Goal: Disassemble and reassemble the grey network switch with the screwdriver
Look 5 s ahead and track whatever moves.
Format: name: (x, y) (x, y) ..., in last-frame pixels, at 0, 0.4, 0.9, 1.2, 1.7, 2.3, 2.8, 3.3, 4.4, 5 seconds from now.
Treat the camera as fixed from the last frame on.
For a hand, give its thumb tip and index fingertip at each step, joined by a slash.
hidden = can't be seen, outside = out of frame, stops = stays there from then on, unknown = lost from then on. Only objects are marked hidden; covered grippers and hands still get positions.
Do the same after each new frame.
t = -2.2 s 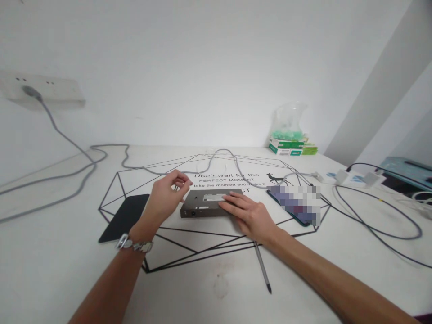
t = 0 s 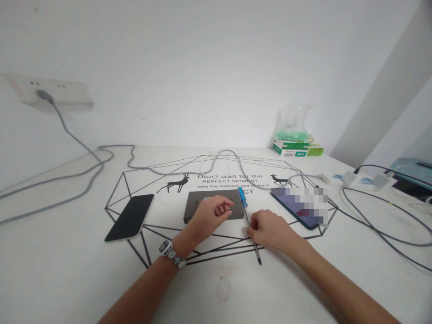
blue-handled screwdriver: (249, 224) (250, 211) (261, 188) (269, 185) (273, 184) (270, 182) (256, 170) (242, 169) (233, 169) (237, 170)
right hand: (251, 229)/(256, 234) (250, 214)/(254, 218) (249, 196)/(253, 202) (251, 196)/(255, 197) (250, 197)/(253, 197) (247, 200)/(250, 198) (238, 190)/(236, 185) (231, 183)/(232, 189) (235, 183)/(229, 177) (234, 183)/(233, 184)

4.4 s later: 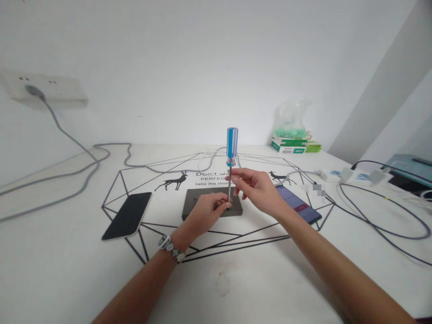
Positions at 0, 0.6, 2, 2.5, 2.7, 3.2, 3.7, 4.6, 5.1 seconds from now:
blue-handled screwdriver: (231, 166) (235, 166) (235, 167) (238, 168) (238, 168) (256, 164) (243, 197) stops
left hand: (231, 204)/(232, 207) (230, 205)/(232, 205) (232, 199)/(237, 202) (233, 200)/(234, 201) (232, 202)/(238, 203) (217, 205)/(227, 205) (217, 212)/(231, 214) stops
right hand: (232, 180)/(227, 174) (232, 180)/(231, 181) (230, 184)/(224, 181) (227, 188)/(232, 188) (232, 186)/(226, 182) (240, 178)/(243, 183) (239, 186)/(238, 195) (238, 191)/(236, 200) (239, 190)/(238, 200)

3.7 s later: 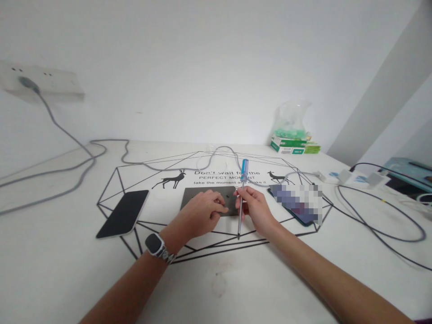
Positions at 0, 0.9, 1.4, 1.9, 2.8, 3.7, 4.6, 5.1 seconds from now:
grey network switch: (210, 201) (210, 201) (210, 201) (213, 202) (217, 231) (217, 229) (215, 228) (211, 232)
blue-handled screwdriver: (242, 197) (241, 202) (242, 200) (242, 200) (250, 192) hidden (246, 195) (248, 182)
left hand: (215, 212)/(229, 215) (212, 213)/(230, 211) (212, 214)/(232, 204) (223, 214)/(222, 188) (228, 226)/(236, 211) (218, 205)/(216, 196) (225, 192)/(219, 198) (216, 193)/(211, 199)
right hand: (238, 187)/(236, 196) (236, 191)/(234, 200) (238, 190)/(236, 200) (238, 189)/(236, 200) (248, 185)/(246, 193) unknown

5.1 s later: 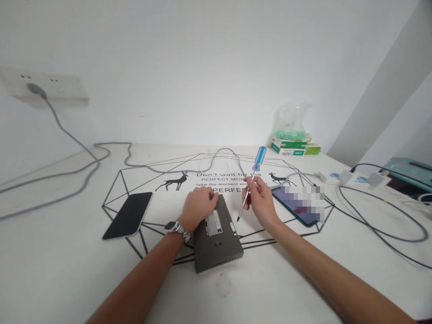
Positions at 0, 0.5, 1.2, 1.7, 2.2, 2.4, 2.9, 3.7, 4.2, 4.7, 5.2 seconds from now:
grey network switch: (215, 232) (223, 236) stops
blue-handled screwdriver: (251, 183) (249, 158) (243, 164) (242, 165) (243, 165) (242, 164) (238, 163) (242, 162) (241, 162) (245, 163) (262, 170)
left hand: (219, 193)/(214, 200) (234, 196)/(241, 196) (235, 200)/(238, 201) (235, 200)/(237, 201) (237, 201)/(236, 203) (237, 200)/(237, 201) (236, 198)/(236, 199) (238, 199)/(236, 200) (235, 199)/(238, 203) (238, 196)/(235, 198) (223, 188)/(228, 195)
right hand: (249, 178)/(246, 182) (241, 170)/(237, 164) (239, 179)/(232, 168) (236, 181)/(237, 183) (234, 182)/(235, 179) (235, 180)/(237, 182) (233, 180)/(235, 175) (232, 180)/(234, 177) (236, 178)/(232, 176) (236, 178)/(239, 180) (251, 175)/(249, 178)

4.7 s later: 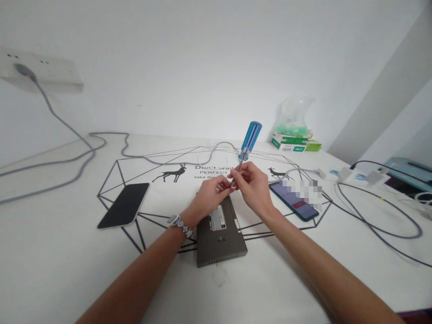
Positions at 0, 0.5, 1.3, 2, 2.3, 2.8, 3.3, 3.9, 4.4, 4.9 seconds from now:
grey network switch: (219, 228) (219, 227) (228, 223) (228, 222) (228, 222) (229, 223) (227, 221) (229, 223) (228, 223) (220, 200)
blue-handled screwdriver: (244, 156) (260, 164) (261, 187) (260, 191) (256, 196) (254, 195) (255, 195) (254, 206) (251, 212) (251, 212)
left hand: (235, 189)/(232, 192) (221, 181)/(225, 188) (223, 186)/(225, 190) (224, 199)/(225, 200) (230, 198)/(230, 199) (229, 196)/(229, 198) (195, 196)/(197, 197) (219, 193)/(218, 184) (221, 193)/(212, 183) (194, 176)/(193, 153)
right hand: (234, 171)/(237, 173) (249, 168)/(248, 172) (247, 189)/(256, 189) (251, 189)/(258, 190) (250, 194)/(254, 194) (245, 194)/(251, 192) (243, 190)/(249, 195) (251, 206)/(249, 204) (236, 206)/(238, 209) (234, 201)/(238, 175)

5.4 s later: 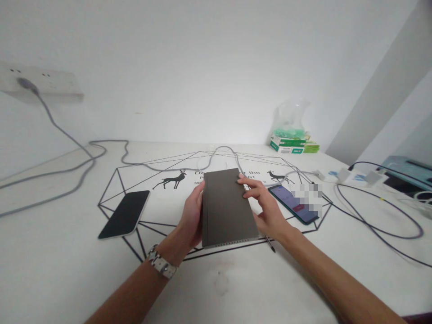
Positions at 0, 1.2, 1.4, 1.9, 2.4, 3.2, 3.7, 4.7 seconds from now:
grey network switch: (227, 208) (231, 222) (233, 224) (238, 237) stops
blue-handled screwdriver: (264, 233) (264, 233) (264, 233) (264, 233) (264, 233) (250, 217) (253, 216) (255, 216)
grey metal switch cover: (227, 206) (266, 182) (272, 178) (259, 185) (209, 168) (216, 189) stops
left hand: (208, 180)/(221, 185) (224, 205)/(219, 196) (224, 206)/(212, 191) (222, 221)/(216, 198) (221, 222)/(217, 201) (222, 218)/(217, 199) (222, 215)/(226, 200) (221, 215)/(226, 205)

